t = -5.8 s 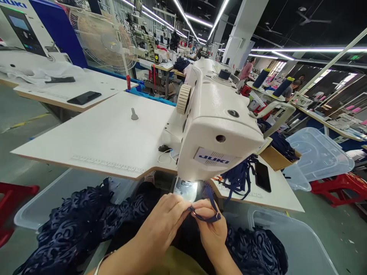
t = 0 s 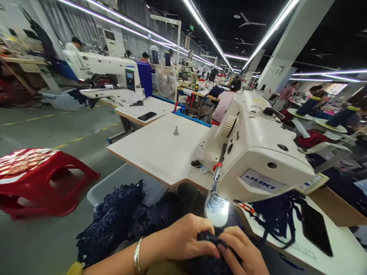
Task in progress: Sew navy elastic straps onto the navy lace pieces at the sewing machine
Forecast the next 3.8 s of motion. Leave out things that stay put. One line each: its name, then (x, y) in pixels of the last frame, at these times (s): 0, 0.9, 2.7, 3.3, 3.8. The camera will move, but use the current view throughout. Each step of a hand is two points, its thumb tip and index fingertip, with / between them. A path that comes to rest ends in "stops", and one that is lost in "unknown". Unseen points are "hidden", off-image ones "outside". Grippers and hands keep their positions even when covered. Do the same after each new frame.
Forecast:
navy lace piece: (211, 256) (223, 224) (226, 219) (221, 221) (221, 221)
left hand: (217, 257)/(213, 241) (214, 213)/(225, 210) (229, 227)/(228, 208) (213, 215)/(224, 209) (214, 214)/(223, 208)
right hand: (217, 246)/(211, 243) (232, 202)/(232, 203) unknown

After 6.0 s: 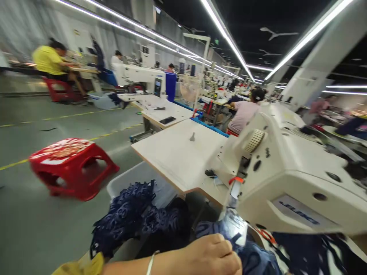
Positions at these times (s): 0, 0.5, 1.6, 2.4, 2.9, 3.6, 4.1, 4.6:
navy lace piece: (238, 243) outside (237, 245) (235, 249) (230, 253) (233, 252) (234, 254) (237, 252)
navy elastic strap: hidden hidden (298, 260) (278, 231) (255, 227) stops
left hand: (235, 274)/(237, 266) (247, 271)/(243, 263) (242, 254)/(246, 238) (234, 242)/(248, 240) (231, 242)/(244, 239) (236, 243)/(248, 243) (240, 245)/(252, 245) (244, 246)/(252, 242)

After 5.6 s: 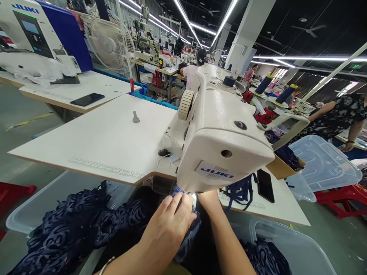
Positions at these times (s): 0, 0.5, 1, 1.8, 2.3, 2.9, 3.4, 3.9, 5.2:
navy lace piece: (189, 229) (187, 229) (187, 229) (190, 227) (188, 226) (191, 225) (195, 252) (181, 225) (190, 222)
left hand: (193, 210)/(194, 197) (190, 211)/(192, 197) (188, 214)/(194, 201) (192, 213)/(195, 200) (188, 213)/(192, 199) (191, 212)/(197, 199) (185, 240)/(191, 235) (167, 212)/(176, 202) (186, 212)/(195, 200)

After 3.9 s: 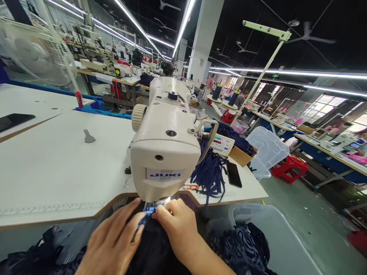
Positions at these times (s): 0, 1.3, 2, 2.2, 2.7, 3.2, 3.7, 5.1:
navy lace piece: (154, 241) (164, 235) (175, 219) (175, 220) (150, 220) (153, 217) (149, 216) (147, 217)
left hand: (135, 233)/(146, 219) (157, 225)/(166, 210) (177, 243)/(167, 211) (183, 250)/(169, 213) (140, 234)/(158, 215) (144, 236)/(161, 219) (144, 235)/(161, 218) (144, 236)/(159, 214)
right hand: (158, 211)/(160, 215) (171, 201)/(172, 203) (196, 211)/(201, 215) (198, 211)/(204, 219) (171, 208)/(173, 203) (173, 209)/(167, 207) (171, 204)/(169, 213) (170, 201)/(164, 209)

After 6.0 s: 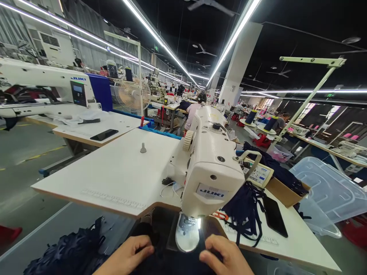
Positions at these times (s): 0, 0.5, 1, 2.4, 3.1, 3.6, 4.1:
navy lace piece: (175, 264) (153, 272) (181, 273) outside outside (198, 273) outside
left hand: (155, 248)/(140, 258) (108, 255)/(96, 272) (85, 205)/(85, 211) outside/(189, 272) (190, 271)/(191, 269) outside/(192, 267) (182, 260)/(186, 254)

